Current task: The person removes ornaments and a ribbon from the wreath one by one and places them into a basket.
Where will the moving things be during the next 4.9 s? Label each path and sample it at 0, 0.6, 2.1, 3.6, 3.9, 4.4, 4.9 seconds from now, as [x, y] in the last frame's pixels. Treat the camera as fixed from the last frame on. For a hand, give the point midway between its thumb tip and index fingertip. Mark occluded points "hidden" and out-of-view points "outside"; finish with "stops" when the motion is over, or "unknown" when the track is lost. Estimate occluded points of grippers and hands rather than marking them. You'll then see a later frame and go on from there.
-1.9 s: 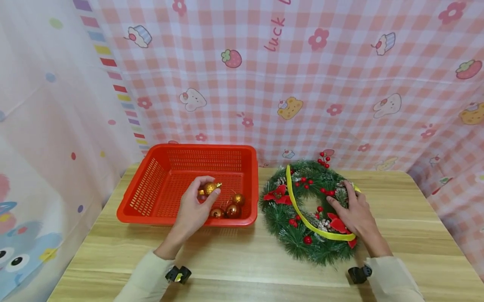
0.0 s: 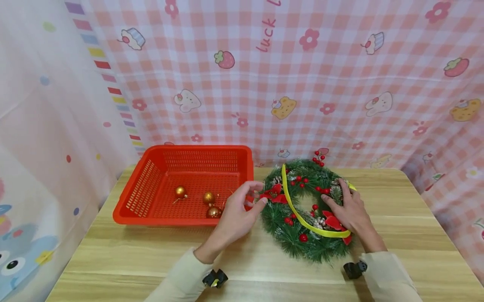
yellow ribbon: [304, 223] [306, 224] [303, 241] [248, 196] [224, 182] [177, 180] [155, 197]
left hand: [264, 191] [304, 210] [297, 232] [196, 176] [165, 160] [119, 146] [128, 147]

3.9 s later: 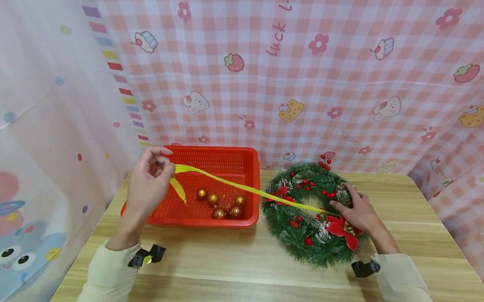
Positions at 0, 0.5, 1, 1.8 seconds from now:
yellow ribbon: [231, 184] [184, 180] [163, 197] hidden
left hand: [174, 160] [129, 145] [138, 147] unknown

